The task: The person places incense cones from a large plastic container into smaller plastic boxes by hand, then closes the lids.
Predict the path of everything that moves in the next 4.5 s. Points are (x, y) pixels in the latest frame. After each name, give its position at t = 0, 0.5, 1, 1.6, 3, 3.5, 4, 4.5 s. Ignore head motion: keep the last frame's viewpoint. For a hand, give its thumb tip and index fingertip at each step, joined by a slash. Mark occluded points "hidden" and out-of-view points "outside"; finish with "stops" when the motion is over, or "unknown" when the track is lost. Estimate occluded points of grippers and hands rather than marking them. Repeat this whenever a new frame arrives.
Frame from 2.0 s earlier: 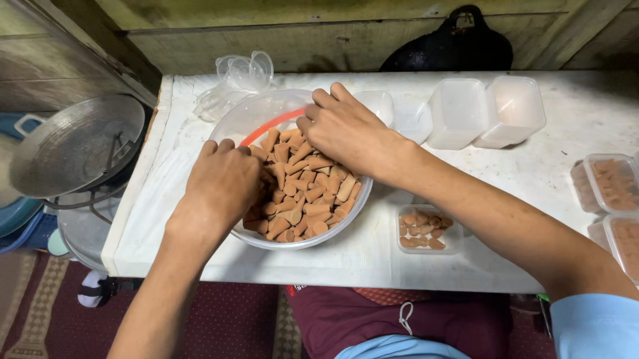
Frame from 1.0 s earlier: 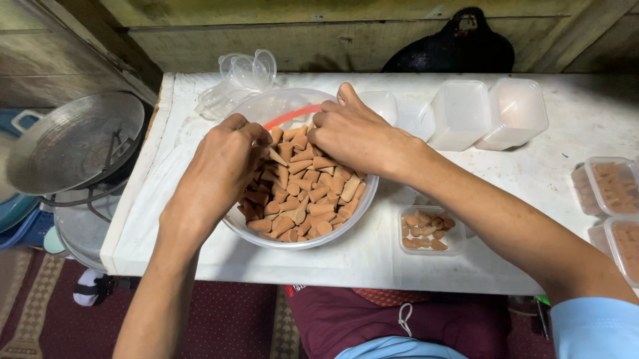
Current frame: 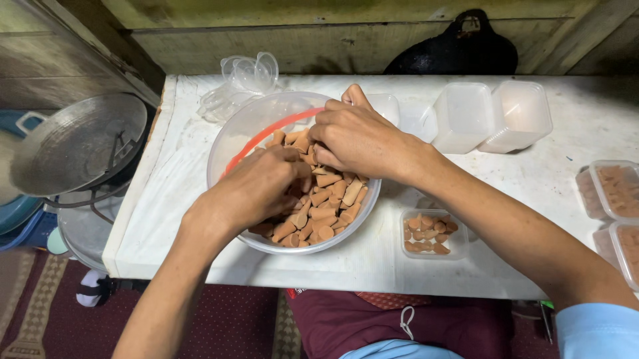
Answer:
handful of brown incense cones: (299, 183) (285, 165) (278, 181) (308, 188) (419, 234) (415, 234) (422, 240) (423, 237)
handful of brown incense cones: hidden hidden (334, 165) (363, 164) (440, 236) stops
left hand: (294, 202)/(300, 190) (293, 176)/(288, 164) (287, 185)/(276, 175) (310, 191)/(315, 171) (417, 239)/(417, 232) (409, 256)/(411, 242) (415, 257)/(416, 239) (415, 259)/(416, 247)
right hand: (313, 146)/(333, 151) (317, 146)/(330, 148) (339, 186)/(334, 175) (362, 159)/(356, 167) (442, 238)/(443, 240) (442, 247)/(438, 244) (441, 250)/(436, 243) (442, 249)/(435, 239)

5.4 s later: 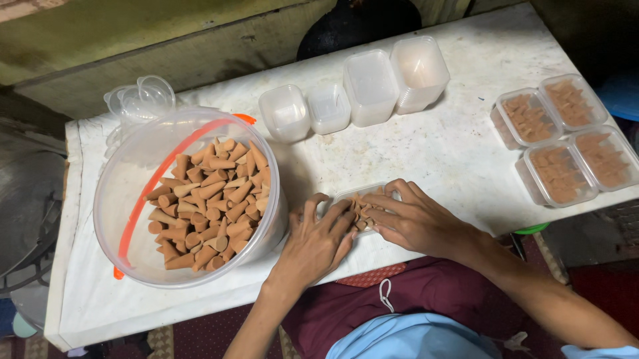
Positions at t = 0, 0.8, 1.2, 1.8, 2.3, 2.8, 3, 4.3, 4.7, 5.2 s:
left hand: (352, 236)/(351, 216) (351, 234)/(352, 220) (346, 234)/(351, 216) (348, 235)/(351, 224) (350, 234)/(354, 219) (345, 232)/(350, 217) (346, 231)/(350, 216) (167, 188)/(173, 179) (174, 198)/(177, 189) (202, 222)/(205, 208)
right hand: (374, 226)/(367, 217) (380, 220)/(368, 218) (381, 220)/(368, 216) (383, 218)/(368, 216) (383, 218)/(366, 215) (387, 207)/(374, 204) (386, 206)/(373, 202) (225, 158)/(222, 155) (225, 155)/(219, 152) (223, 161)/(226, 154)

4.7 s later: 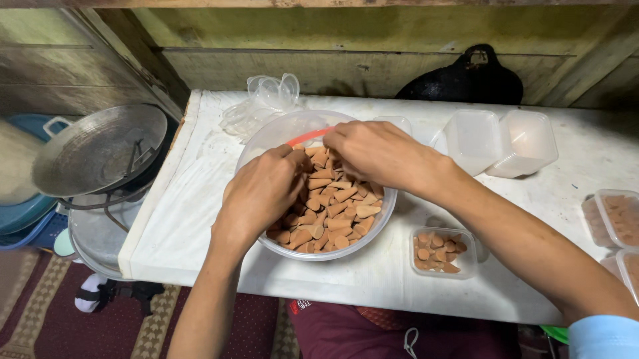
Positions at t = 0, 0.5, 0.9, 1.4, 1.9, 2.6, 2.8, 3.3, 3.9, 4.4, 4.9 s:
handful of brown incense cones: hidden (316, 189) (310, 184) (313, 179) (394, 204) (468, 264) (461, 264) hidden hidden (459, 262) (460, 265)
handful of brown incense cones: hidden (342, 155) (340, 156) (344, 158) (444, 187) (482, 256) (474, 257) hidden hidden (468, 248) (469, 255)
left hand: (297, 178)/(298, 173) (308, 207)/(312, 197) (308, 188)/(307, 190) (318, 182)/(306, 179) (383, 213)/(394, 193) (466, 263)/(462, 256) (458, 262)/(455, 256) (455, 258)/(454, 251) (456, 258)/(463, 255) (460, 261)/(454, 252) (456, 264)/(460, 258)
right hand: (349, 158)/(343, 154) (346, 162)/(352, 157) (347, 162)/(351, 159) (350, 166)/(350, 160) (450, 191)/(438, 165) (482, 263)/(478, 254) (476, 262)/(474, 256) (467, 261)/(469, 256) (465, 263)/(473, 260) (470, 261)/(472, 255) (468, 261)/(470, 253)

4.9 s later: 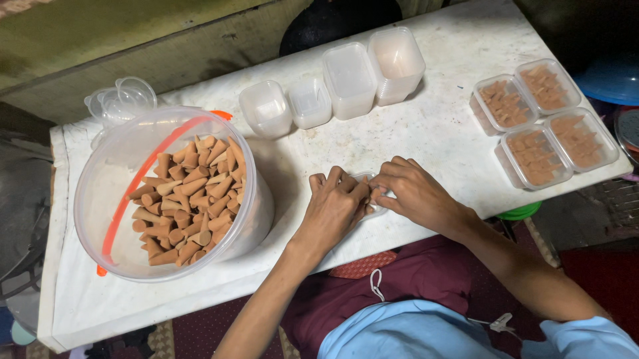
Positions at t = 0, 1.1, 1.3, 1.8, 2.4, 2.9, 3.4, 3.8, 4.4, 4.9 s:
handful of brown incense cones: (365, 206) (361, 203) (361, 202) (360, 203) (352, 200) (346, 207) (341, 205) (340, 207) (339, 208) hidden
left hand: (362, 207)/(363, 200) (363, 208)/(357, 200) (364, 209)/(358, 203) (362, 211)/(360, 207) (351, 203)/(350, 197) (347, 230)/(347, 211) (339, 228)/(336, 211) (339, 228)/(337, 211) (341, 229)/(338, 212) (357, 228)/(352, 210)
right hand: (375, 198)/(375, 191) (376, 199)/(375, 191) (379, 202)/(382, 191) (380, 197)/(383, 198) (379, 195)/(380, 192) (379, 194)/(381, 197) (378, 197)/(384, 196) (378, 197)/(380, 192) (376, 190)/(388, 199) (377, 194)/(382, 196)

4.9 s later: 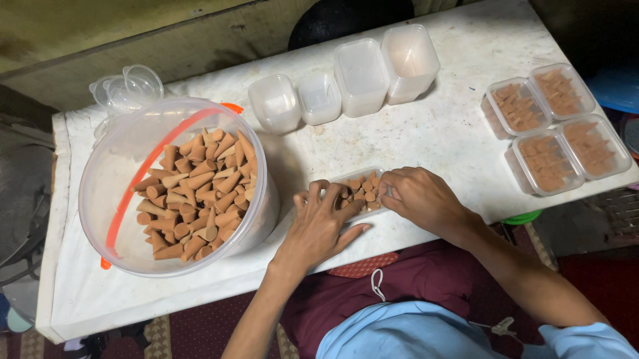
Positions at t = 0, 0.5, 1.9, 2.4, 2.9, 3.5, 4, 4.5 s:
left hand: (364, 227)/(359, 209) (374, 228)/(368, 204) (366, 228)/(363, 203) (367, 226)/(363, 204) (368, 227)/(364, 204) (363, 226)/(360, 203) (342, 215)/(346, 203) (172, 184)/(169, 170)
right hand: (384, 194)/(390, 196) (386, 185)/(391, 193) (387, 195)/(389, 195) (390, 190)/(388, 187) (391, 191)/(390, 191) (387, 184)/(386, 178) (368, 161)/(365, 154) (210, 156)/(205, 154)

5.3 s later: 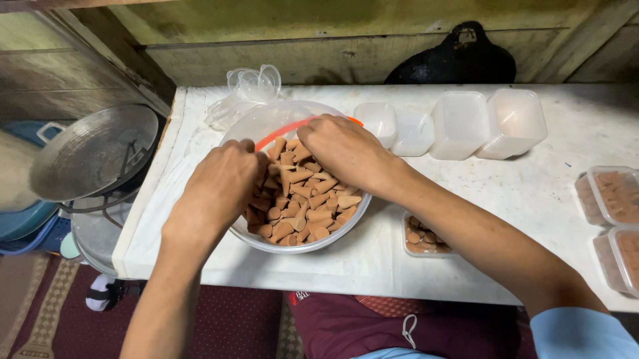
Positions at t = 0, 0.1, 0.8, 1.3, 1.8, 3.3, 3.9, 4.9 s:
handful of brown incense cones: hidden hidden (262, 169) (266, 166) (268, 166) (428, 235) (424, 233) (417, 233)
handful of brown incense cones: hidden hidden (303, 149) (296, 153) (306, 156) (453, 234) (443, 233) (435, 234)
left hand: (241, 177)/(253, 169) (257, 204)/(264, 195) (262, 169)/(263, 166) (271, 164)/(266, 161) (266, 168)/(269, 157) (430, 248)/(429, 244) (421, 247)/(421, 243) (418, 245)/(416, 244)
right hand: (319, 151)/(316, 145) (320, 149)/(317, 144) (313, 151)/(310, 151) (309, 153)/(305, 157) (313, 162)/(297, 150) (459, 244)/(449, 233) (445, 245)/(438, 239) (445, 241)/(447, 246)

